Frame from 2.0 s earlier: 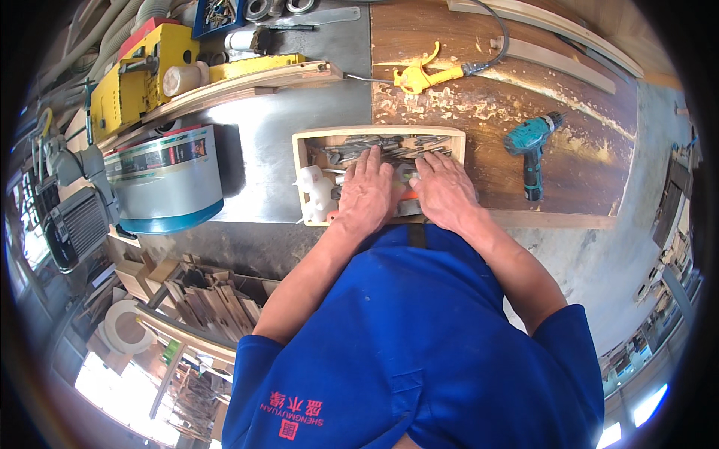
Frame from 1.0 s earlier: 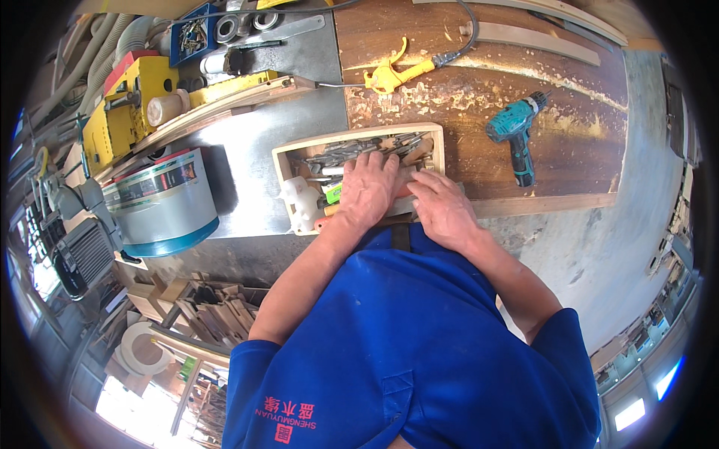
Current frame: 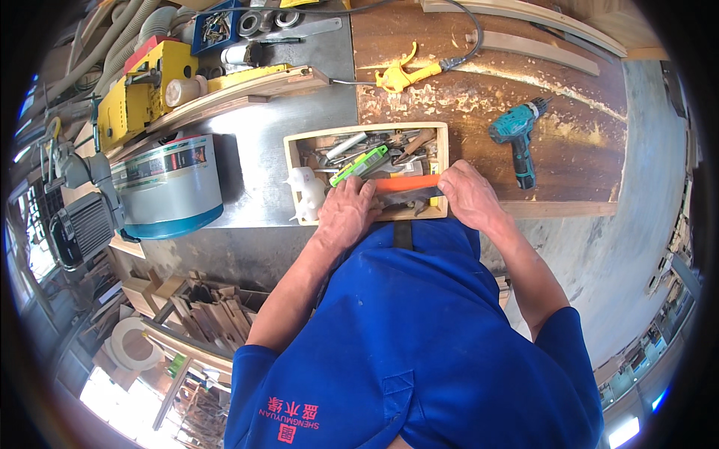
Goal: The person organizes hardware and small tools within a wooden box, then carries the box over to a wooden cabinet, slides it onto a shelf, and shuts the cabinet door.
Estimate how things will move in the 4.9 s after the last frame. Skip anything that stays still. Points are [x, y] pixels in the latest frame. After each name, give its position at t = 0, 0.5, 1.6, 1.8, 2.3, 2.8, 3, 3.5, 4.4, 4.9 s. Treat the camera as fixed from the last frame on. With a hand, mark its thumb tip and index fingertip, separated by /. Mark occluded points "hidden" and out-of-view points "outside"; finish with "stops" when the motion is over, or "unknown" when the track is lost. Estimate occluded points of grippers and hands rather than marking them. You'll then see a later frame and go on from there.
wooden tool box: [366, 173] [366, 173] [366, 173] [366, 173] [368, 167] [364, 162] [367, 167] [372, 199] [236, 292] [196, 308]
metal file with red handle: [388, 200] [388, 179] [287, 220] stops
left hand: [375, 212]/[371, 184] [357, 193]/[362, 173] [341, 154]/[352, 134] [340, 161]/[345, 134] [304, 197]/[288, 188] [317, 205]/[310, 198] [326, 214]/[317, 208] [317, 230]/[314, 222] [241, 325]/[246, 314] [219, 338]/[223, 321]
right hand: [443, 183]/[446, 185] [456, 175]/[457, 154] [420, 181]/[418, 177] [421, 182]/[420, 164] [427, 176]/[436, 183] [425, 175]/[427, 177] [428, 171]/[434, 175] [434, 209]/[435, 206] [265, 256]/[265, 248] [182, 272]/[185, 264]

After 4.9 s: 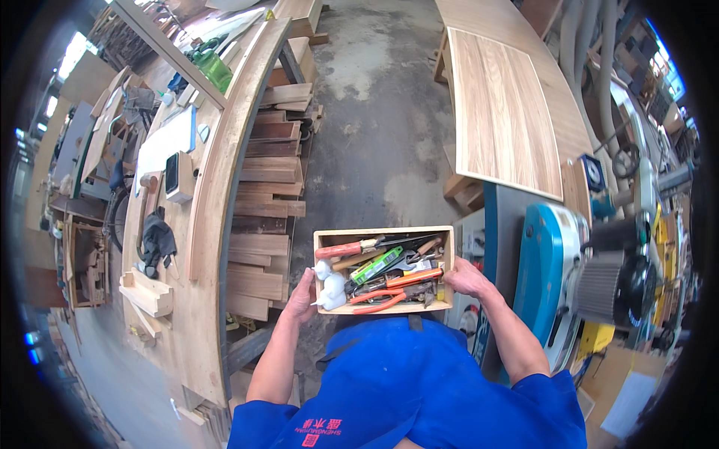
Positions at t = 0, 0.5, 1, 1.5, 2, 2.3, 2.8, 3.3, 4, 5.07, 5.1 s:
wooden tool box: [383, 269] [364, 156] [374, 84] [388, 70] [391, 88] [397, 91] [408, 94] [390, 100] [418, 85] [447, 74] [448, 74]
gray cloth: hidden hidden [470, 87] [470, 87] [470, 87] [490, 111] [482, 94] [441, 127] [378, 144] [382, 151] [382, 152]
left hand: [309, 268]/[329, 269] [314, 176]/[327, 185] [336, 126]/[342, 128] [359, 116]/[361, 117] [357, 114]/[362, 115] [364, 114]/[370, 118] [374, 117]/[379, 120] [354, 114]/[356, 117] [385, 106]/[390, 110] [442, 103]/[443, 103] [444, 103]/[445, 104]
right hand: [446, 274]/[444, 265] [428, 174]/[428, 176] [428, 111]/[427, 115] [428, 92]/[430, 96] [450, 96]/[469, 94] [490, 112]/[510, 117] [491, 96]/[495, 105] [457, 132]/[453, 145] [382, 140]/[381, 164] [383, 148]/[378, 165] [383, 149]/[378, 166]

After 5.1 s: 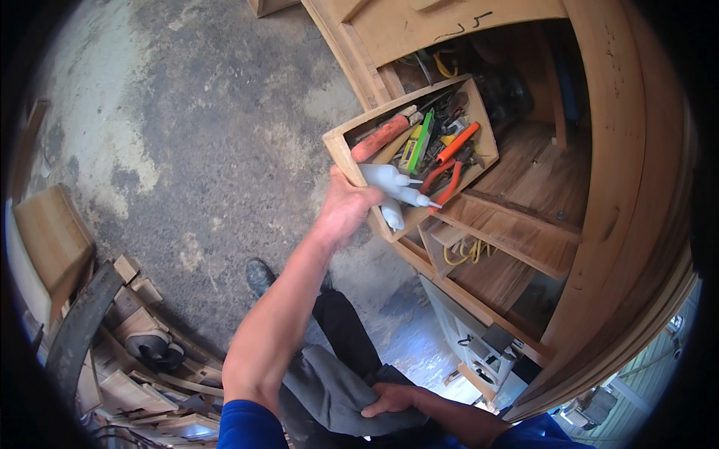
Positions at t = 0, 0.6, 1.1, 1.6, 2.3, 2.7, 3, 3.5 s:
wooden tool box: [416, 155] [438, 143] [446, 161] stops
gray cloth: [348, 393] [357, 396] [355, 372] [389, 374] [502, 164] [520, 138] stops
left hand: [384, 196]/[368, 161] [419, 185]/[376, 150] [294, 416]/[312, 307] [343, 384]/[349, 339] [508, 163]/[479, 136] [495, 216]/[493, 212] [345, 336]/[346, 336] [318, 394]/[301, 376]
right hand: [361, 412]/[361, 406] [364, 411]/[365, 398] [408, 376]/[365, 346] [466, 357]/[443, 309] [557, 382]/[576, 357] [553, 366]/[564, 350] [552, 355]/[563, 342] [551, 343]/[561, 335]

